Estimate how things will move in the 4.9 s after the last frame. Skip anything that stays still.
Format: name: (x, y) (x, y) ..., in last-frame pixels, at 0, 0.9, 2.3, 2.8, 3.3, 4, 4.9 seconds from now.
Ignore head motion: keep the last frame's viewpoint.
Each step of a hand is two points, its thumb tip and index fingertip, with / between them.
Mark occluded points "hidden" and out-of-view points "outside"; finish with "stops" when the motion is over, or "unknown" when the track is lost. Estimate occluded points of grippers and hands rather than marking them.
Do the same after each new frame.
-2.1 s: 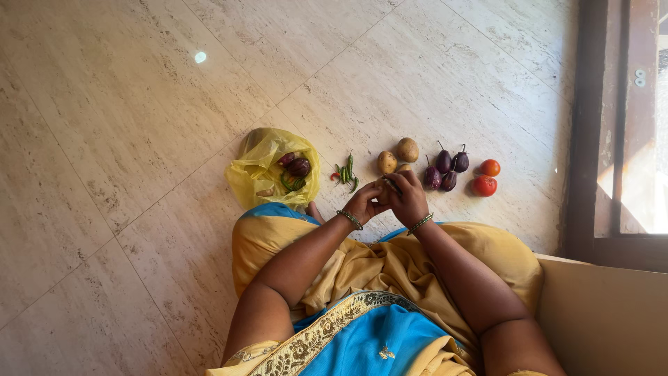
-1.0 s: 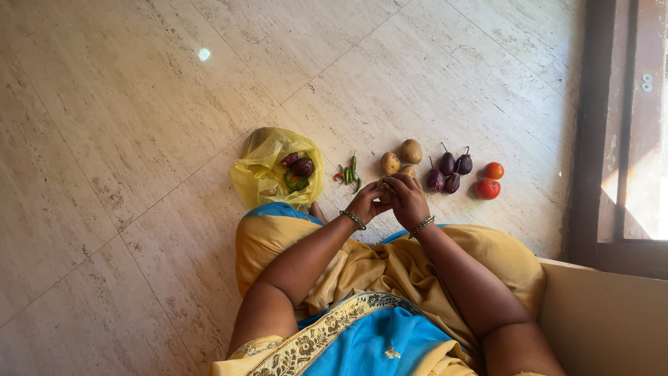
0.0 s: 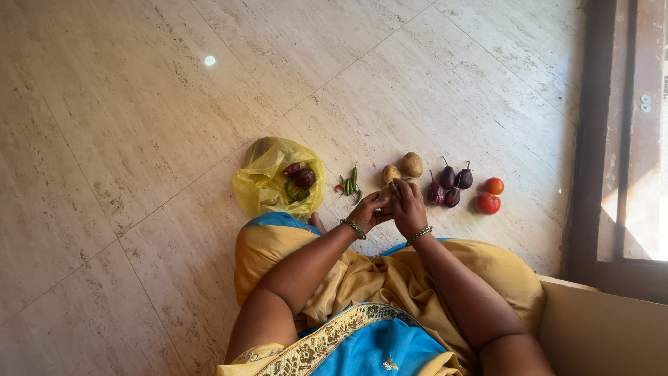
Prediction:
small dark cloth: (396, 190) (383, 196) stops
right hand: (395, 196)/(396, 180) (386, 204)/(383, 188) stops

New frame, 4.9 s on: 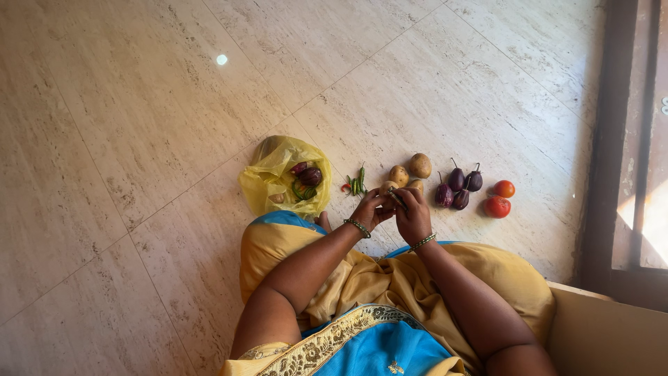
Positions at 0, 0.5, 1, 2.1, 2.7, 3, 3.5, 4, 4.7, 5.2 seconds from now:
small dark cloth: (396, 197) (398, 196) (399, 194) (397, 192) (393, 195) (404, 190) (395, 196) (400, 193) (409, 188) (396, 188)
right hand: (399, 205)/(395, 192) (402, 204)/(398, 191) (402, 200)/(400, 188) (401, 199)/(399, 186) (396, 202)/(394, 188) (405, 194)/(405, 183) (398, 205)/(396, 190) (402, 198)/(400, 186) (408, 192)/(408, 183) (398, 198)/(397, 182)

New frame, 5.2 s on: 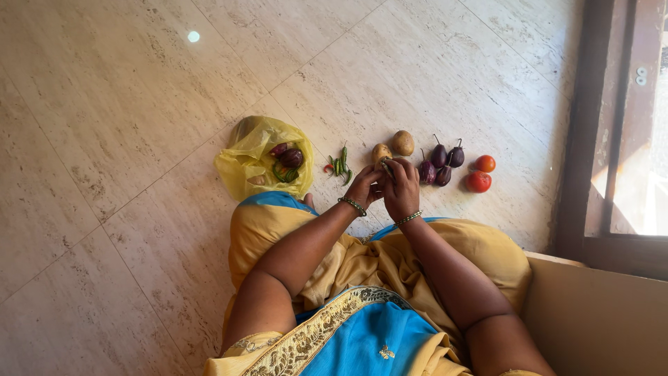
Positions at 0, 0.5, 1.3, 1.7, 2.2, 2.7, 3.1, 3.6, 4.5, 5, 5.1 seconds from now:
brown potato: (382, 173) (390, 172) (389, 174) (382, 169) (383, 167) (390, 173) (375, 161) (384, 172) (375, 167) stops
small dark cloth: (387, 168) (402, 159) (399, 157) (394, 160) (394, 160) (403, 170) (391, 168) (393, 161) (381, 161) (393, 161) (388, 161)
left hand: (380, 170)/(384, 166) (387, 168)/(389, 167) (389, 172)/(388, 168) (383, 167)/(381, 164) (388, 170)/(383, 164) (397, 188)/(388, 163) (384, 170)/(368, 152) (391, 182)/(382, 161) (373, 163)/(376, 165) stops
right hand: (389, 178)/(388, 162) (401, 164)/(401, 154) (400, 161)/(399, 154) (395, 166)/(396, 156) (396, 166)/(396, 156) (406, 162)/(400, 158) (390, 168)/(387, 165) (396, 167)/(395, 158) (383, 169)/(381, 154) (392, 166)/(392, 156) (388, 169)/(389, 157)

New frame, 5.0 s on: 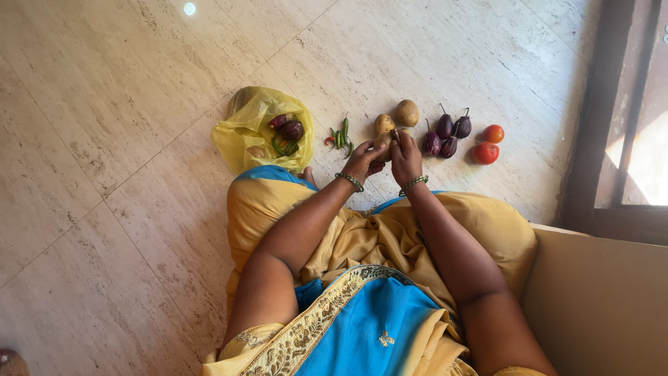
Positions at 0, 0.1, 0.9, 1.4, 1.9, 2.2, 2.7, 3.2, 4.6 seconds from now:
brown potato: (383, 145) (378, 145) (378, 146) (375, 147) (371, 140) (369, 146) (377, 131) (415, 100) (403, 68)
small dark cloth: (396, 136) (391, 137) (390, 136) (381, 138) (378, 141) (371, 139) (383, 125) (412, 96) (379, 133)
left hand: (381, 145)/(383, 144) (378, 142)/(380, 142) (376, 144)/(376, 142) (374, 146)/(376, 144) (368, 140)/(371, 141) (369, 144)/(373, 143) (371, 133)/(375, 132) (397, 109)/(397, 103) (406, 86)/(393, 63)
right hand: (395, 141)/(396, 131) (391, 145)/(392, 132) (389, 141)/(391, 130) (383, 144)/(382, 131) (380, 148)/(380, 132) (374, 148)/(372, 133) (384, 132)/(386, 117) (416, 107)/(415, 88) (390, 140)/(379, 136)

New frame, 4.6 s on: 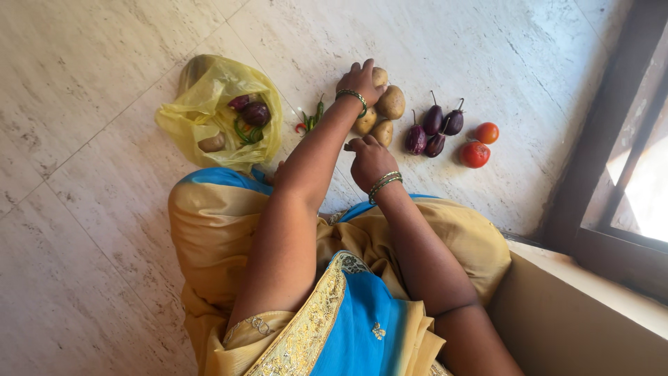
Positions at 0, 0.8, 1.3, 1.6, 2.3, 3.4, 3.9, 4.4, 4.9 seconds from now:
brown potato: (376, 78) (370, 95) stops
small purple eggplant: (255, 114) (255, 114) (255, 114) (255, 114) (255, 114) (266, 117) (257, 110) (348, 168) (340, 150)
small dark cloth: (350, 147) (360, 151) (360, 151) (362, 151) (364, 149) (364, 153) (363, 148) (352, 161) (346, 162)
left hand: (383, 88)/(370, 61) (252, 128)/(237, 114) (248, 136)/(220, 117) (245, 136)/(218, 117) (254, 145)/(233, 126) (266, 128)/(261, 105) (267, 119)/(240, 103) (342, 153)/(351, 158) (332, 144)/(342, 145)
right hand: (361, 155)/(349, 150) (367, 158)/(358, 152) (370, 158)/(361, 152) (371, 158)/(362, 152) (372, 155)/(364, 149) (372, 157)/(364, 151) (372, 153)/(365, 147) (360, 171)/(353, 154) (351, 173)/(347, 153)

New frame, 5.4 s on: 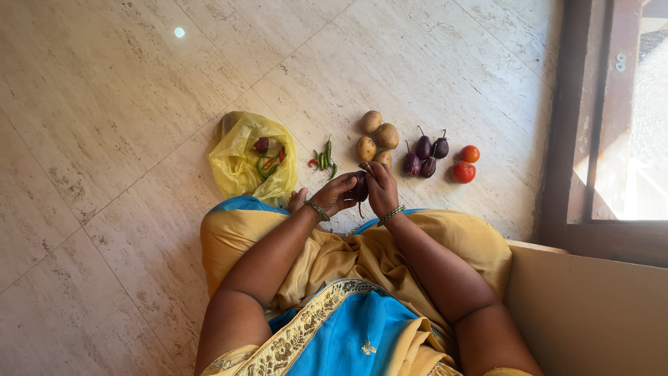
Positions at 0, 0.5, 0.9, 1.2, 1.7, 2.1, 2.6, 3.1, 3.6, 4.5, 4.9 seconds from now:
small purple eggplant: (358, 187) (346, 181) (358, 185) (348, 175) (356, 186) (349, 179) (353, 180) (353, 183) (349, 177) (349, 176) (354, 183)
small dark cloth: (365, 168) (350, 172) (364, 169) (352, 173) (363, 170) (351, 172) (358, 171) (357, 173) (353, 173) (355, 173) (363, 170)
left hand: (353, 177)/(362, 176) (341, 165)/(351, 168) (352, 173)/(361, 178) (343, 166)/(352, 167) (353, 175)/(360, 179) (344, 169)/(352, 169) (348, 171)/(357, 172) (349, 173)/(358, 175) (346, 171)/(354, 167) (346, 170)/(353, 165) (353, 176)/(360, 172)
right hand: (368, 173)/(364, 163) (355, 183)/(353, 164) (367, 175)/(363, 162) (358, 184)/(355, 165) (367, 176)/(363, 163) (357, 186)/(353, 165) (362, 181)/(359, 163) (362, 180)/(359, 162) (357, 184)/(356, 164) (357, 183)/(358, 165) (365, 176)/(363, 164)

